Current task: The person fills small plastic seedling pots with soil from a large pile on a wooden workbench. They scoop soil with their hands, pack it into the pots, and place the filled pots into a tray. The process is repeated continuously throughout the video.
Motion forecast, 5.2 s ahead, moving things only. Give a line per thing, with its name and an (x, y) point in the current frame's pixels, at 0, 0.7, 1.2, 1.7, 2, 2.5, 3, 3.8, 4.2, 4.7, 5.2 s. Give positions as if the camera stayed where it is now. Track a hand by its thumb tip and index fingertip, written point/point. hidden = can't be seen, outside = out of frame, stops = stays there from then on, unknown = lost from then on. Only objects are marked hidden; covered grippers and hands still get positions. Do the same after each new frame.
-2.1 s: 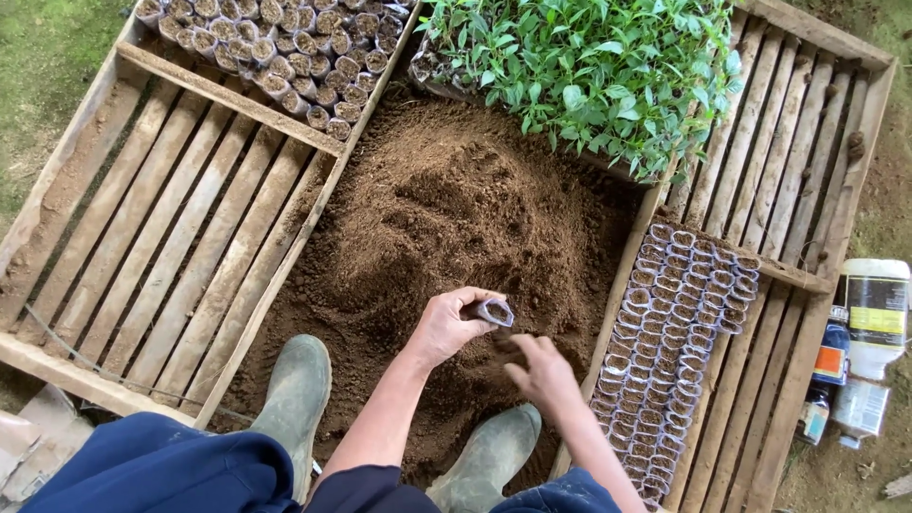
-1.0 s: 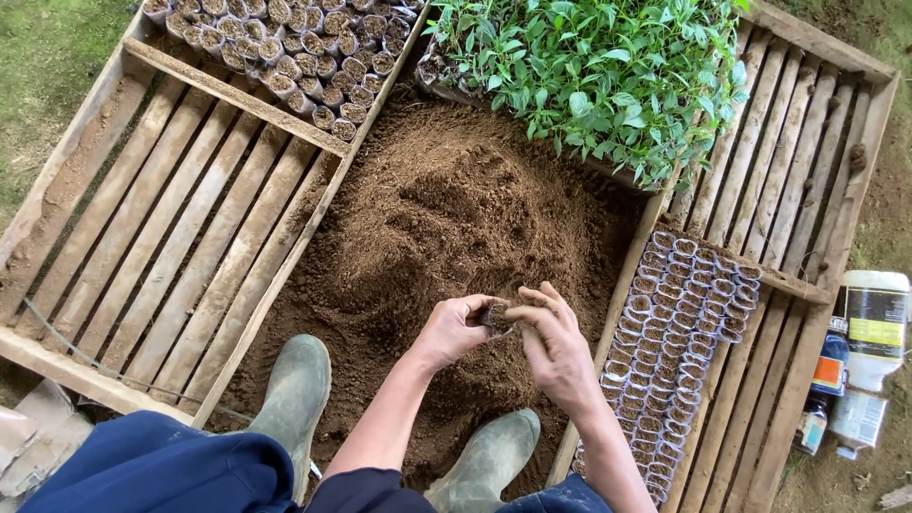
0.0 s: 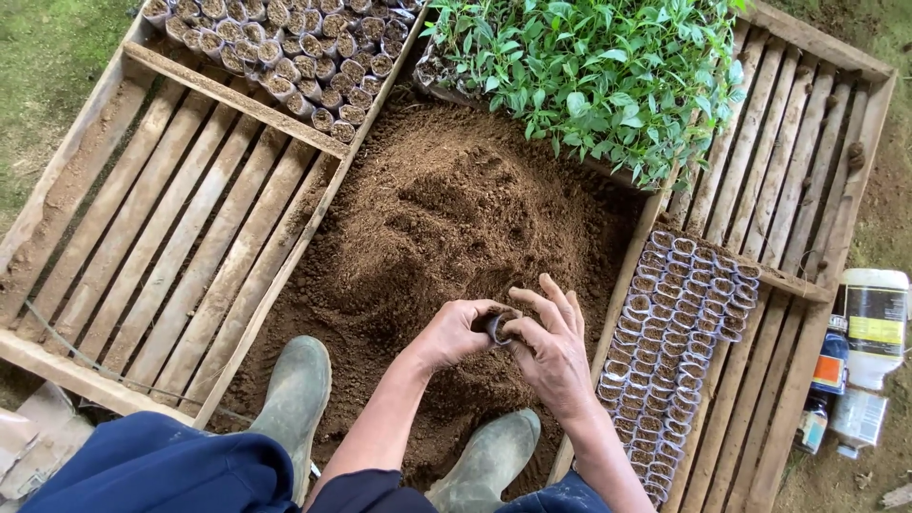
small plastic seedling pot: (499, 329) (492, 323) (488, 316) (491, 320) (488, 314) (501, 336) (507, 325) (501, 315) (502, 319) (500, 336) (501, 326)
left hand: (503, 344)/(516, 319) (504, 346)/(512, 320) (503, 333)/(505, 308) (503, 337)/(509, 310) (503, 331)/(513, 299) (495, 346)/(519, 305) (501, 345)/(515, 311) (510, 332)/(519, 302) (499, 337)/(512, 317) (505, 355)/(519, 338) (501, 339)/(522, 316)
right hand: (502, 339)/(504, 333) (521, 330)/(496, 314) (488, 374)/(485, 348) (526, 321)/(515, 310) (496, 329)/(500, 312) (524, 346)/(507, 341) (541, 331)/(529, 321) (516, 347)/(494, 328) (533, 343)/(507, 295) (509, 332)/(510, 328) (507, 347)/(509, 341)

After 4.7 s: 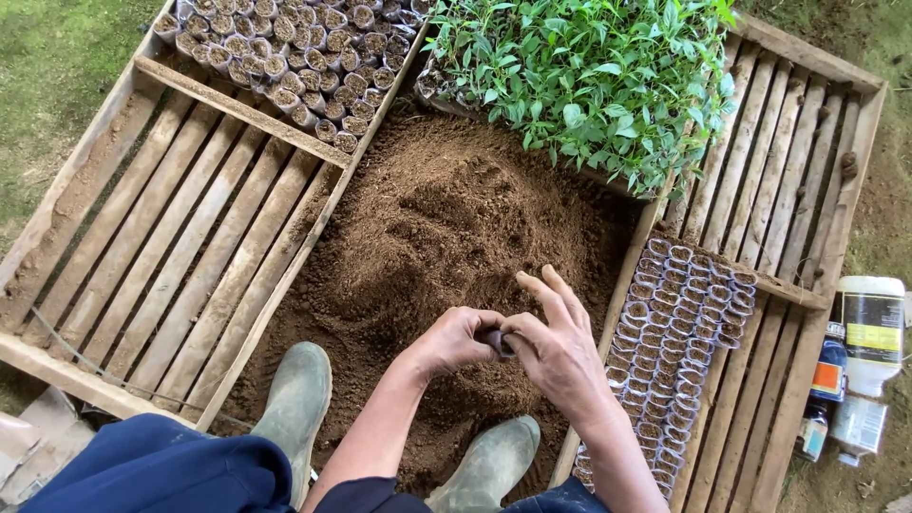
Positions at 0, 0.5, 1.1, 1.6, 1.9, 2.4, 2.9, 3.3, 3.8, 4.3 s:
small plastic seedling pot: (499, 342) (500, 332) (498, 333) (502, 333) (502, 332) (498, 320) (494, 319) (487, 321) (496, 332) (492, 329)
left hand: (504, 361)/(518, 344) (500, 345)/(521, 322) (499, 348)/(520, 327) (499, 349)/(516, 327) (503, 348)/(518, 326) (505, 344)/(513, 316) (506, 343)/(508, 310) (504, 345)/(507, 311) (502, 359)/(508, 329) (505, 356)/(515, 323)
right hand: (508, 337)/(509, 334) (506, 352)/(508, 346) (506, 344)/(508, 333) (528, 342)/(506, 318) (517, 348)/(517, 336) (537, 316)/(529, 309) (480, 360)/(483, 337) (500, 352)/(493, 341) (574, 305)/(531, 314) (530, 351)/(488, 325)

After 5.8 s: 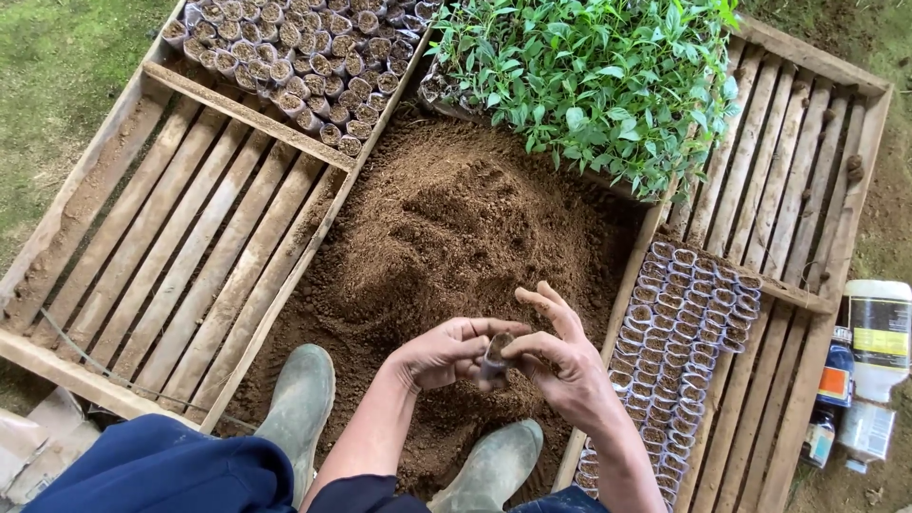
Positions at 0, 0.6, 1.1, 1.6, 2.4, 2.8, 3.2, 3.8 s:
small plastic seedling pot: (496, 355) (499, 333) (486, 327) (493, 318) (497, 328) (488, 330) (494, 331) (507, 329)
left hand: (495, 350)/(521, 331) (502, 356)/(509, 324) (498, 353)/(510, 324) (508, 339)/(514, 297) (505, 355)/(517, 321) (505, 356)/(516, 330) (509, 348)/(525, 330) (501, 345)/(518, 289)
right hand: (521, 364)/(502, 354) (543, 359)/(506, 329) (530, 360)/(488, 320) (480, 366)/(477, 346) (531, 344)/(499, 311) (525, 357)/(485, 321) (535, 356)/(492, 320) (518, 344)/(519, 311)

